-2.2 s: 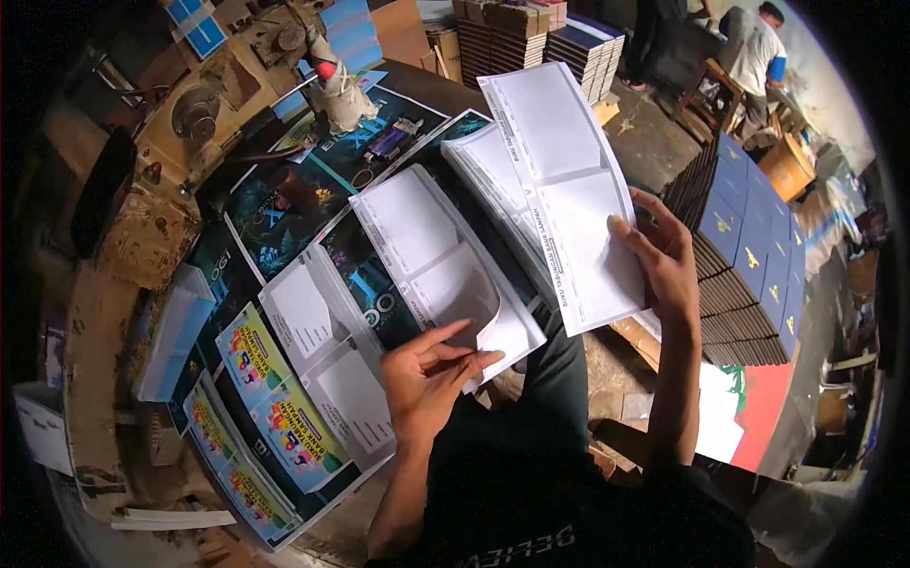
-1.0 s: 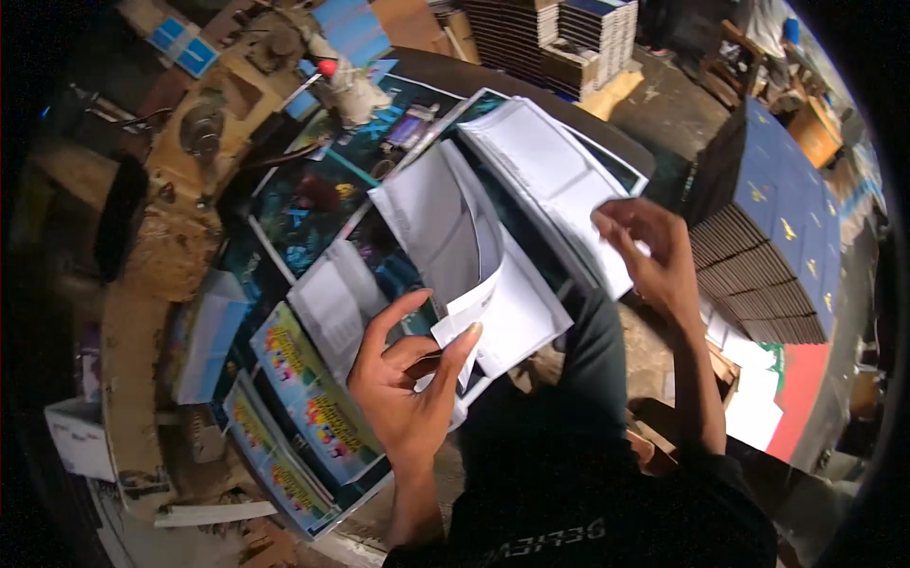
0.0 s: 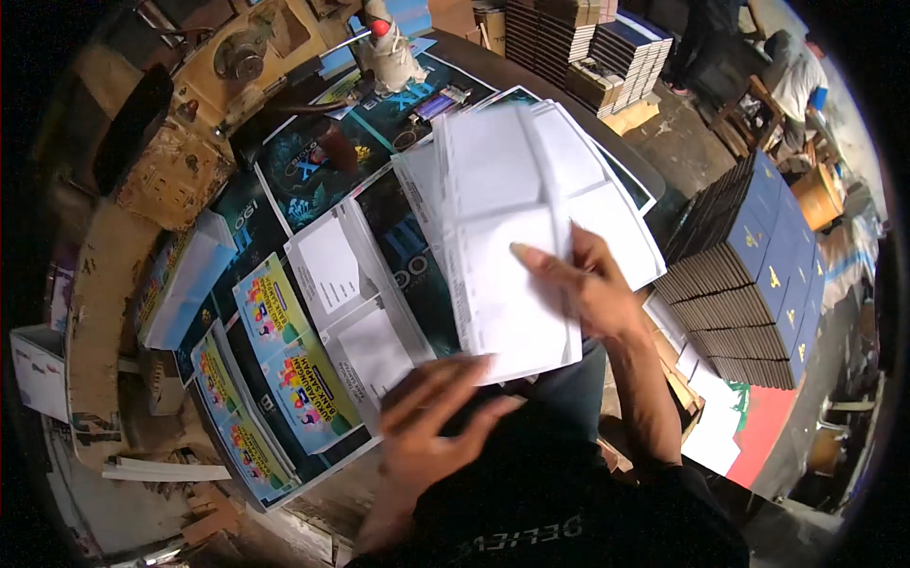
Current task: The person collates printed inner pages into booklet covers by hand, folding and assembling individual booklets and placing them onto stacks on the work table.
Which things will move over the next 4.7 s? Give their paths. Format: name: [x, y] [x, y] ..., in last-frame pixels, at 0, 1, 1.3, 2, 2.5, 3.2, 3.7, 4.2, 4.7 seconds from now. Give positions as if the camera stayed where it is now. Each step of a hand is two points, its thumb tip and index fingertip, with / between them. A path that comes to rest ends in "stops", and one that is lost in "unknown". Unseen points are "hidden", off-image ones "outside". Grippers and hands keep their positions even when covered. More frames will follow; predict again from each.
white printed inner sheet: [597, 192] [597, 192] [597, 192] [597, 192] [597, 192] [597, 192] [569, 192] [610, 212] [556, 220]
grey title page sheet: [353, 310] [335, 315] [368, 304] [335, 319] hidden hidden hidden hidden hidden
colourful booklet cover: [291, 352] [291, 352] [291, 352] [272, 354] [253, 379] [234, 421] stops
left hand: [489, 393]/[487, 365] [365, 408]/[349, 396] [375, 416]/[367, 399] [286, 435]/[290, 451] [255, 425]/[248, 416] [329, 358]/[301, 341] [317, 357]/[297, 331] [552, 328]/[539, 293] [506, 335]/[478, 302]
right hand: [524, 253]/[521, 251] [512, 257]/[534, 207] [417, 315]/[412, 264] [357, 333]/[365, 281] [298, 420]/[279, 371] [450, 327]/[436, 308] [615, 217]/[636, 194] [647, 236]/[660, 227] [603, 257]/[600, 214]

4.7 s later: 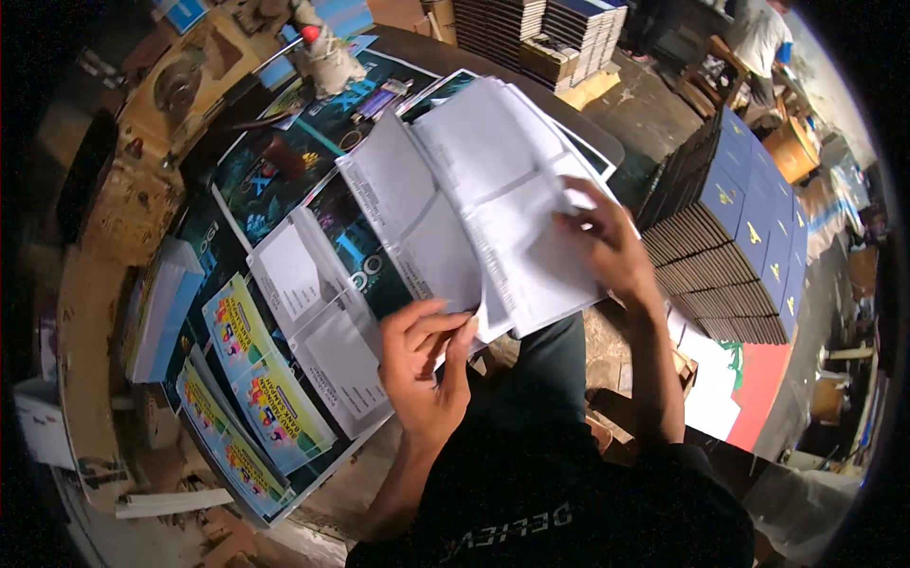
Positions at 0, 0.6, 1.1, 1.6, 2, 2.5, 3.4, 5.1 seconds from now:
white printed inner sheet: [415, 227] [459, 223] [465, 216] [418, 232] hidden hidden hidden hidden
grey title page sheet: [320, 312] [320, 312] [323, 317] [309, 320] [351, 302] [359, 296] hidden hidden
colourful booklet cover: [263, 372] [263, 372] [263, 372] [263, 372] [263, 372] [264, 375] [225, 387] [222, 439]
white printed inner sheet: hidden hidden hidden hidden [413, 227] [413, 227] [413, 227] [416, 208]
left hand: [467, 323]/[434, 293] [401, 409]/[380, 387] [402, 407]/[370, 371] [344, 408]/[332, 395] [308, 424]/[294, 397] [323, 449]/[307, 428] [241, 440]/[233, 430] [466, 320]/[453, 300]
right hand: [567, 231]/[560, 187] [491, 228]/[515, 210] [485, 245]/[517, 208] [458, 275]/[452, 208] [404, 313]/[392, 255] [384, 340]/[383, 268] [287, 441]/[249, 385] [572, 211]/[568, 179]

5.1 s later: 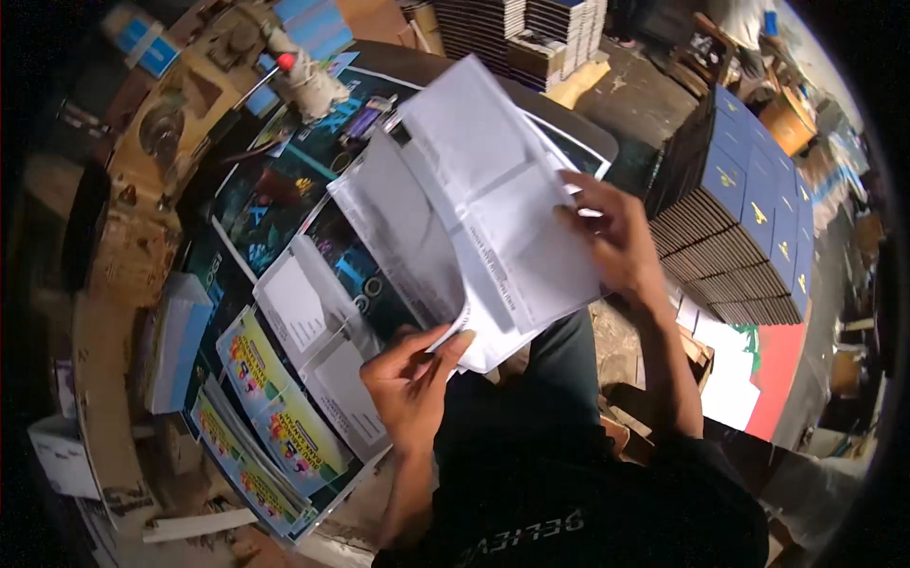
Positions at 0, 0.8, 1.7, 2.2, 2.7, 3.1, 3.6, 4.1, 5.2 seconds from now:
white printed inner sheet: [401, 234] [445, 249] hidden hidden hidden hidden hidden hidden hidden
grey title page sheet: [324, 348] [317, 350] [363, 321] hidden hidden hidden hidden hidden hidden
colourful booklet cover: [280, 398] [280, 398] [281, 400] [281, 410] [217, 449] [241, 459] stops
white printed inner sheet: hidden [506, 175] [506, 175] [506, 175] [506, 175] [519, 172] [588, 167] [511, 188] hidden
white printed inner sheet: hidden hidden [418, 251] [418, 251] [418, 251] [418, 251] [422, 246] [405, 243] [439, 225]
left hand: [463, 340]/[449, 321] [367, 428]/[357, 423] [332, 465]/[319, 444] [275, 486]/[285, 468] [232, 485]/[221, 482] [224, 450]/[197, 458] [505, 324]/[490, 293] [480, 345]/[458, 317] [379, 434]/[367, 440]
right hand: [560, 217]/[554, 183] [486, 266]/[495, 211] [366, 340]/[393, 295] [303, 427]/[292, 377] [299, 450]/[267, 388] [562, 188]/[589, 154] [637, 199]/[639, 178] [563, 207]/[566, 176] [477, 275]/[471, 214]

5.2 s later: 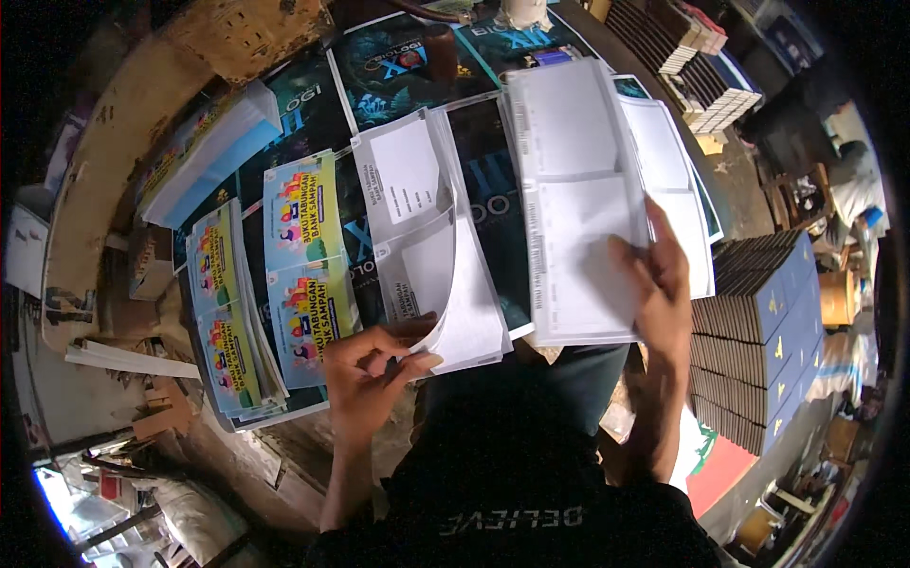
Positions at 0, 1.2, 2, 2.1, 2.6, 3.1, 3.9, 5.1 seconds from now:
grey title page sheet: [412, 230] [359, 269] hidden hidden hidden hidden hidden hidden
colourful booklet cover: [309, 267] [292, 256] [223, 286] [223, 311] stops
white printed inner sheet: [671, 192] [671, 192] [671, 192] [671, 192] [687, 214] [694, 242] hidden hidden
white printed inner sheet: hidden [572, 191] [572, 191] [572, 191] [572, 191] [578, 190] [599, 217] hidden
grey title page sheet: hidden [427, 235] [427, 235] [427, 235] [427, 235] [427, 235] [422, 239] [451, 229]
left hand: [432, 357]/[415, 357] [262, 371]/[270, 356] [184, 332]/[169, 329] [198, 336]/[180, 333] [587, 295]/[587, 274] [599, 297]/[586, 253] [478, 361]/[455, 331] [351, 376]/[340, 325]
right hand: [611, 256]/[630, 203] [385, 302]/[390, 239] [553, 232]/[576, 191] [638, 215]/[667, 190] [707, 273]/[717, 273] [707, 275]/[718, 249] [650, 240]/[653, 234] [501, 251]/[518, 219]

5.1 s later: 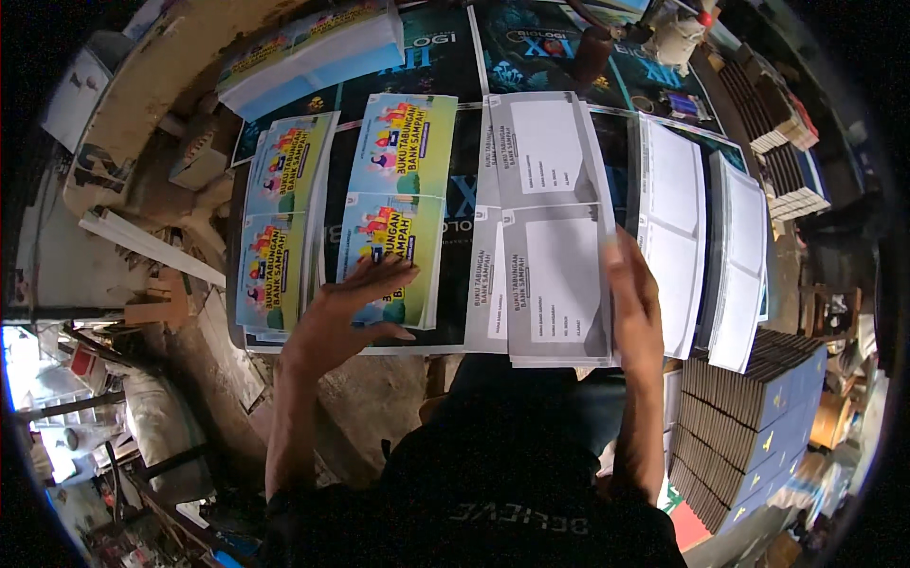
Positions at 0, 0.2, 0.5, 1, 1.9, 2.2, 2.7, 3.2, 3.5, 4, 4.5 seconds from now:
grey title page sheet: [555, 220] [556, 216] [418, 287] hidden hidden hidden hidden hidden hidden hidden hidden
colourful booklet cover: [398, 202] [397, 194] [400, 197] [256, 179] [271, 215] stops
white printed inner sheet: [739, 263] [739, 263] [739, 263] [739, 263] [746, 324] [761, 308] hidden hidden hidden hidden hidden
white printed inner sheet: [671, 234] [671, 234] [671, 234] [671, 234] [672, 234] [675, 233] [666, 257] [679, 256] [634, 227] hidden hidden
grey title page sheet: hidden hidden [525, 212] [525, 212] [525, 212] [525, 212] [525, 212] [523, 211] [521, 208] [552, 227] [432, 265]
left hand: [403, 328]/[414, 272] [375, 297]/[380, 275] [336, 303]/[346, 300] [270, 236]/[251, 225] [660, 349]/[669, 320] [666, 337]/[667, 303] [629, 347]/[636, 309] [512, 341]/[504, 330] [498, 343]/[495, 335] [409, 326]/[415, 264] [325, 292]/[340, 303]
right hand: [605, 260]/[619, 236] [572, 270]/[598, 221] [438, 247]/[469, 199] [428, 290]/[476, 198] [752, 368]/[762, 360] [767, 363]/[784, 342] [701, 311]/[708, 283] [697, 305]/[715, 280] [660, 290]/[690, 245] [595, 272]/[618, 238] [463, 253]/[488, 204]

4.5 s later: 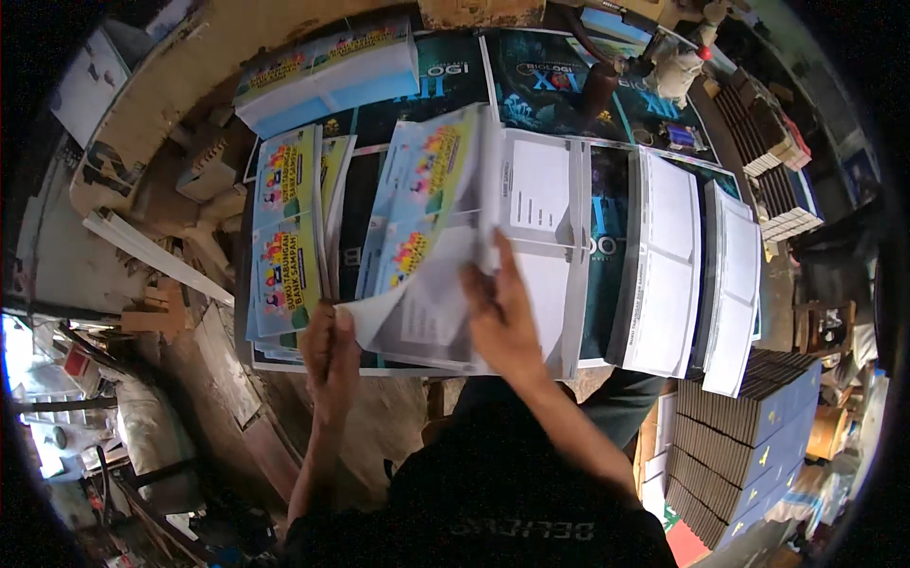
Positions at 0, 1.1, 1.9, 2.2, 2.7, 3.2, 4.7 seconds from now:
colourful booklet cover: [419, 213] [289, 229] stops
white printed inner sheet: [732, 291] [732, 291] [728, 344] [735, 327] hidden hidden hidden
colourful booklet cover: hidden [411, 228] [411, 228] [411, 228] [411, 228] [411, 228] [392, 227]
left hand: [339, 314]/[352, 326] [256, 240]/[240, 224] [655, 374]/[678, 323] [661, 360]/[668, 321] [572, 367]/[571, 330] [504, 344]/[502, 338] [341, 261]/[332, 246]
right hand: [473, 281]/[496, 234] [724, 310]/[750, 305] [740, 377]/[749, 360] [743, 360]/[752, 344] [712, 303]/[697, 298] [668, 323]/[693, 277] [409, 310]/[430, 241]

